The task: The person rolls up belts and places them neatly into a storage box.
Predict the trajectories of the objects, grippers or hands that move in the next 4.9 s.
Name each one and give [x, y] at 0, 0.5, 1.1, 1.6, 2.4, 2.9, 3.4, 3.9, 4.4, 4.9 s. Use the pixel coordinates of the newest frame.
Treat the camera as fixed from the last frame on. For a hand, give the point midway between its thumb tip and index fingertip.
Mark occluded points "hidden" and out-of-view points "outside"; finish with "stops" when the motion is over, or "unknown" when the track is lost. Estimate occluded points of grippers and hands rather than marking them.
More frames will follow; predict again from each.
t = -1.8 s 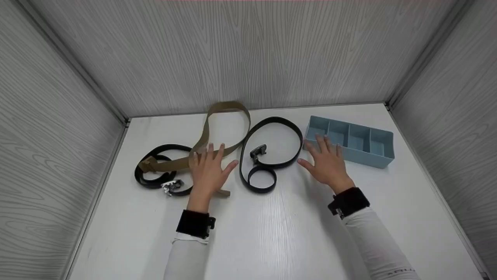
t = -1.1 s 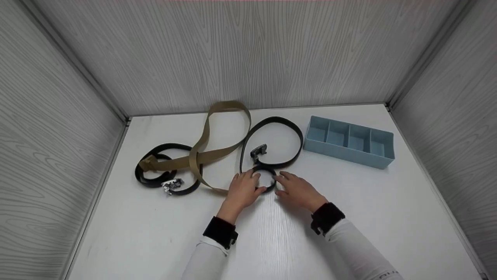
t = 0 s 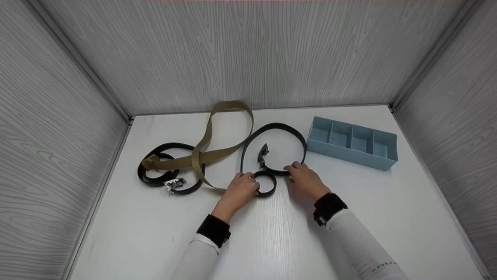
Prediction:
black belt with dark buckle: [273, 158] [280, 166] [287, 170] [287, 169] [292, 169] [292, 169] [293, 169] [293, 169] [292, 170] [296, 174]
left hand: [255, 188] [252, 192] [253, 193] [253, 192] [249, 187] [255, 188] [257, 193] [257, 196] stops
right hand: [285, 171] [326, 182] [333, 173] [317, 179] [346, 170] [276, 182] [266, 183] [288, 171] [330, 159] [345, 172]

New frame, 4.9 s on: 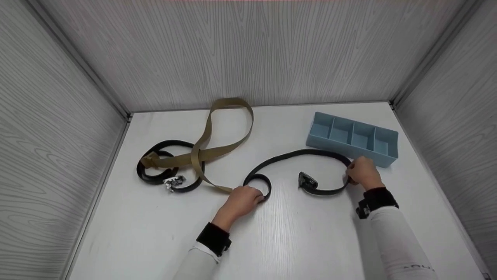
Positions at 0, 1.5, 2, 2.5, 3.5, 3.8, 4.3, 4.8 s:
black belt with dark buckle: [297, 171] [312, 173] [309, 171] [306, 170] [300, 170] stops
left hand: [259, 195] [249, 186] [252, 194] [253, 193] [255, 189] [254, 187] [254, 187] [243, 178]
right hand: [345, 170] [373, 172] [368, 171] [361, 171] [266, 185] [259, 187] stops

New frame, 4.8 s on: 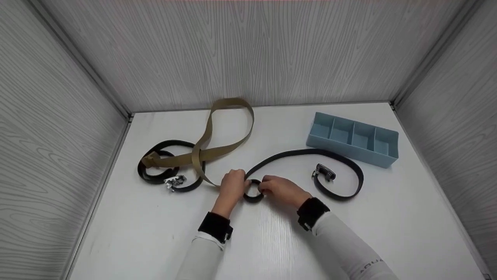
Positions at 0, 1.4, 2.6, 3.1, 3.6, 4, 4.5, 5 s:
left hand: [243, 178] [251, 179] [253, 182] [254, 182] stops
right hand: [259, 189] [262, 183] [270, 190] [268, 186] [271, 187] stops

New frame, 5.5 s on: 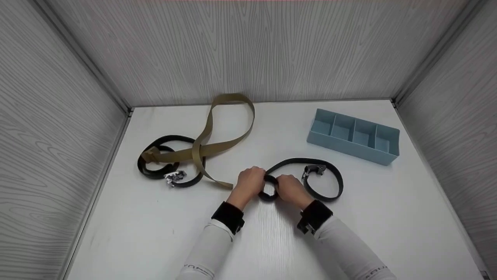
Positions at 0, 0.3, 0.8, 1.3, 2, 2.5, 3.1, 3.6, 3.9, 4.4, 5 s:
black belt with dark buckle: [294, 177] [291, 177] [289, 177] [289, 165] [290, 166] [292, 166] [290, 169] [292, 168] [291, 170] stops
right hand: [274, 183] [272, 180] [277, 173] [315, 179] [340, 170] [267, 178] [266, 179] [273, 183] [271, 181] [276, 184] [271, 179]

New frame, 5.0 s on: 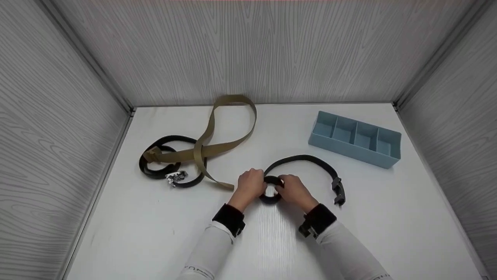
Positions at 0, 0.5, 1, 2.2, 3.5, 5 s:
black belt with dark buckle: [290, 175] [289, 178] [289, 177] [285, 183] [280, 185] [279, 186]

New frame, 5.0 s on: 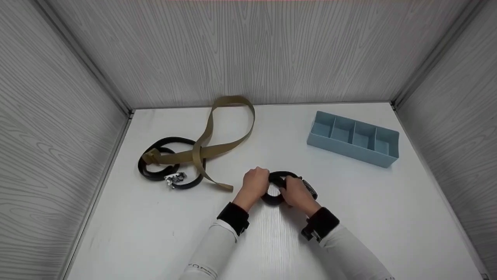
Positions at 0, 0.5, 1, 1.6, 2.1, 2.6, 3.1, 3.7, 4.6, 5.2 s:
black belt with dark buckle: [278, 187] [277, 187] [276, 188] [279, 190] [280, 180] [285, 173] [285, 170] [286, 173] [316, 169] [363, 143]
left hand: [261, 176] [261, 177] [261, 178] [263, 176] [272, 163] [275, 156] [275, 154] [275, 156] [270, 183] [265, 194]
right hand: [279, 183] [277, 180] [285, 170] [285, 180] [287, 171] [290, 163] [287, 161] [285, 163] [315, 157] [365, 130]

